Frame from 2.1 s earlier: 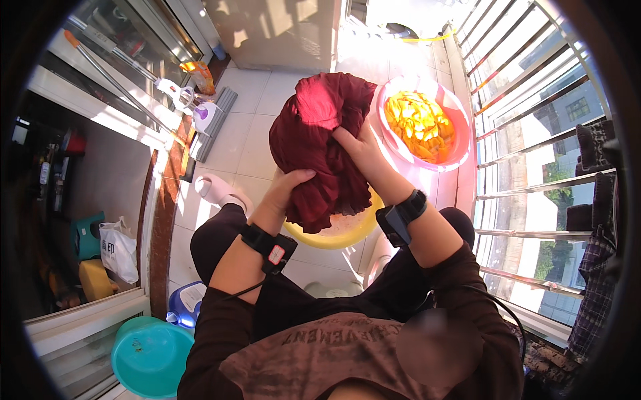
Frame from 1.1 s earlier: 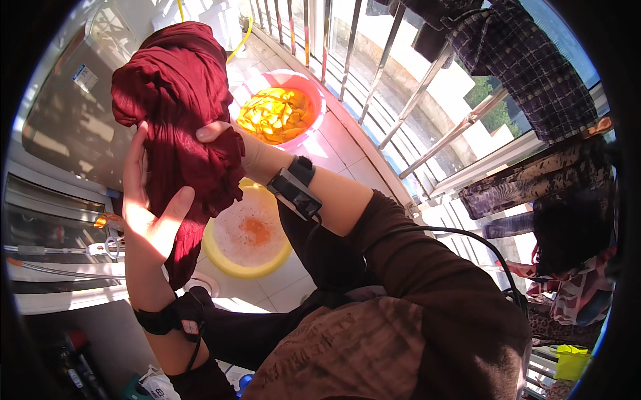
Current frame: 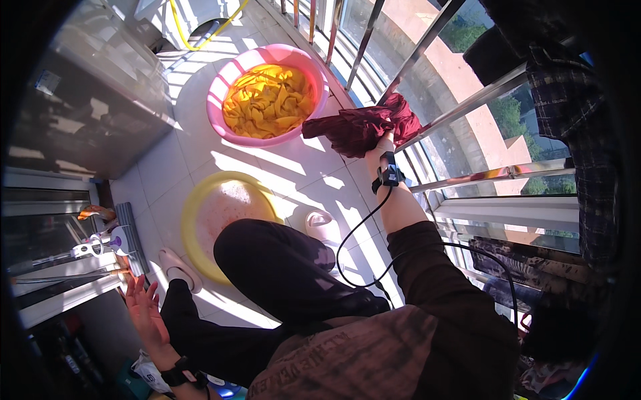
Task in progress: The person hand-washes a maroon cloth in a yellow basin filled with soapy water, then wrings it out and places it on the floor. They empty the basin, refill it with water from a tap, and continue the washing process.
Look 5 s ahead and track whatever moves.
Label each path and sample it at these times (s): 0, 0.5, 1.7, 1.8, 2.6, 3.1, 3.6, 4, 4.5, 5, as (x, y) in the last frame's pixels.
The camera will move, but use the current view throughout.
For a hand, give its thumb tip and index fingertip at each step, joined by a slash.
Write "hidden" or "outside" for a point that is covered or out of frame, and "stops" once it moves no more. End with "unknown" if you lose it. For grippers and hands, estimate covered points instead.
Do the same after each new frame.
yellow plastic basin: (230, 220) (230, 220) (230, 220) (230, 220) (237, 230) (202, 242) (35, 202) hidden hidden hidden
left hand: (139, 292)/(133, 277) (149, 277)/(141, 261) (101, 305)/(100, 295) (96, 306)/(96, 296) (206, 257)/(210, 261) (167, 276)/(173, 284) (31, 249)/(40, 256) unknown
right hand: (387, 122)/(381, 132) (377, 117)/(400, 138) (169, 207)/(172, 198) (206, 201)/(210, 193) (278, 178)/(282, 193) (254, 174)/(258, 195) (108, 38)/(108, 77) unknown

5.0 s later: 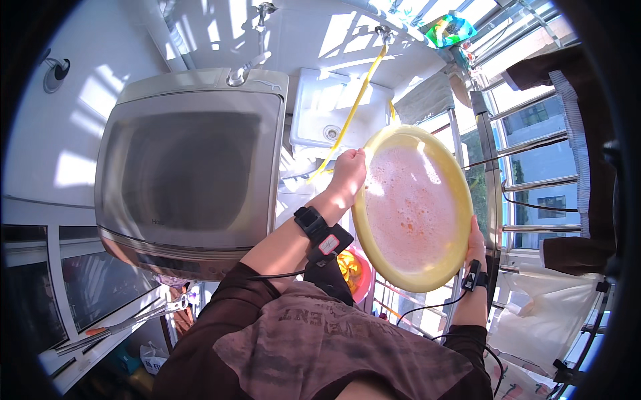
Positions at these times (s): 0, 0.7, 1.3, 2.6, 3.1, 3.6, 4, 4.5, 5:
yellow plastic basin: (413, 208) (374, 177) (375, 183) (377, 167) (383, 140) (388, 110) (390, 77) (393, 90) (366, 85)
left hand: (361, 150)/(368, 158) (331, 142)/(335, 149) (334, 149)/(338, 157) (349, 156)/(347, 152) (355, 129)/(343, 115) (355, 105)/(339, 86) (353, 74)/(336, 56) (357, 83)/(338, 66) (334, 65)/(317, 48)
right hand: (473, 215)/(458, 216) (425, 166)/(417, 174) (423, 165)/(416, 173) (417, 152)/(415, 155) (426, 155)/(428, 155) (439, 133)/(439, 131) (442, 102)/(442, 101) (445, 108)/(443, 106) (417, 113)/(411, 114)

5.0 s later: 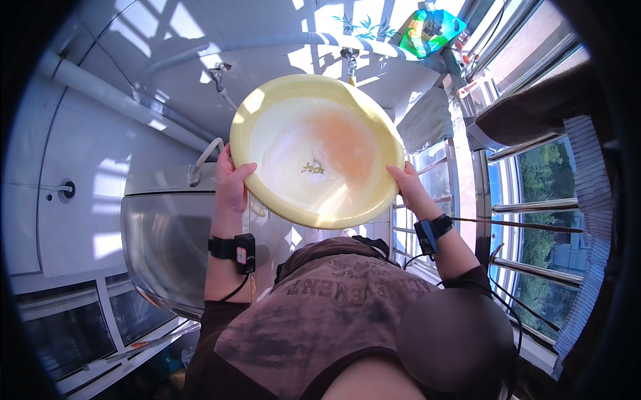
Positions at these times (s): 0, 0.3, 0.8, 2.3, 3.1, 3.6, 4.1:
yellow plastic basin: (317, 151) (290, 150) (290, 123) (296, 124) (289, 129) (285, 141) (306, 169)
left hand: (254, 163)/(242, 139) (245, 125)/(242, 113) (291, 61)/(286, 57) (317, 92)/(316, 76) (310, 102)/(309, 87) (285, 118)/(285, 104) (277, 166)/(274, 161)
right hand: (388, 165)/(387, 163) (348, 172)/(345, 176) (320, 167)/(322, 173) (310, 173)/(311, 182) (307, 185)/(308, 193) (317, 185)/(319, 192) (358, 197)/(355, 199)

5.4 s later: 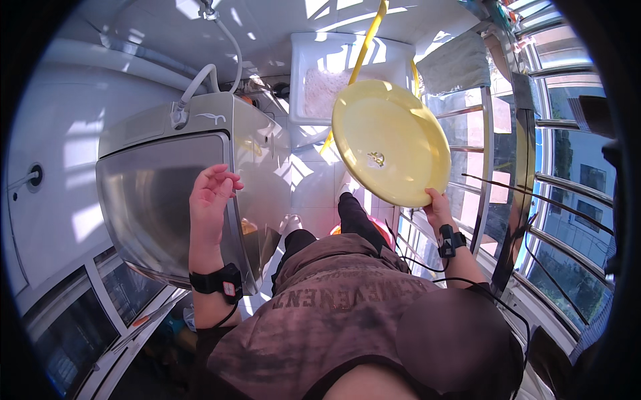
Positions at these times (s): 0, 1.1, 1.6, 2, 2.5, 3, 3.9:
yellow plastic basin: (391, 144) (369, 231) (379, 268) (347, 310) (305, 305) (290, 284) (281, 271)
pink basin with yellow laundry: (373, 228) (373, 228) (373, 228) (373, 228) (373, 228) (373, 228) (350, 244)
left hand: (227, 181)/(226, 166) (228, 279)/(236, 267) (282, 310)/(291, 302) (301, 327)/(307, 318) (276, 322)/(275, 320) (267, 303)/(266, 302) (261, 296)/(263, 295)
right hand: (426, 188)/(429, 185) (383, 296)/(390, 289) (384, 323)/(388, 316) (368, 333)/(376, 324) (349, 338)/(352, 330) (362, 317)/(362, 316) (350, 266)/(349, 265)

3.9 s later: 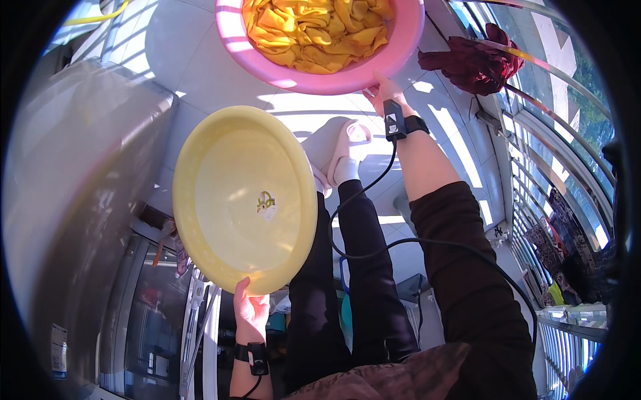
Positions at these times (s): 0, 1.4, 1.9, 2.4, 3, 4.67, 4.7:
yellow plastic basin: (245, 200) (241, 187) (259, 213) outside hidden hidden hidden
pink basin with yellow laundry: (319, 28) (363, 84) hidden hidden hidden hidden hidden
left hand: (246, 278)/(249, 273) (233, 279)/(236, 270) (250, 306)/(248, 294) outside unknown
right hand: (373, 70)/(372, 71) (401, 147)/(400, 149) (435, 194)/(415, 197) (555, 316)/(555, 255) unknown

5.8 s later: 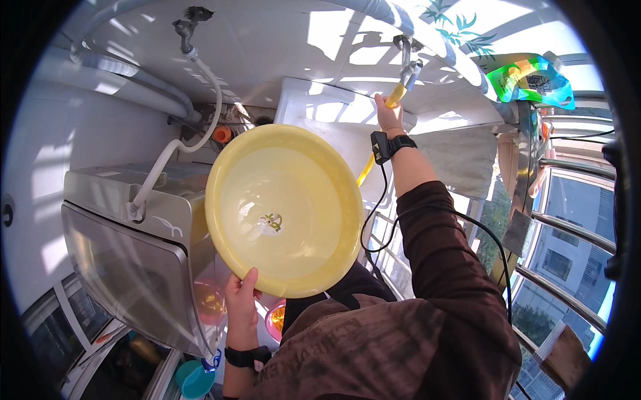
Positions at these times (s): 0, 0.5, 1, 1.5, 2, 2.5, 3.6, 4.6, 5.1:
yellow plastic basin: (283, 211) (284, 215) (286, 206) (304, 156) (302, 184) (332, 142) (328, 147) stops
yellow hose: (367, 168) (367, 163) (382, 208) (377, 228) (373, 227) (383, 231) (364, 223) (313, 201) (295, 209)
left hand: (252, 268)/(253, 267) (246, 264)/(247, 263) (252, 223)/(254, 223) (278, 171)/(278, 172) (274, 200)/(275, 197) (299, 173)/(300, 168) (345, 235)/(347, 217) (282, 281)/(280, 272) (300, 345)/(300, 340)
right hand: (374, 95)/(375, 104) (378, 123)/(384, 140) (426, 163)/(428, 184) (439, 182)/(439, 202) (431, 176)/(430, 191) (433, 185)/(437, 206) (401, 170)/(406, 191) (365, 282)/(362, 210) (292, 354)/(292, 298)

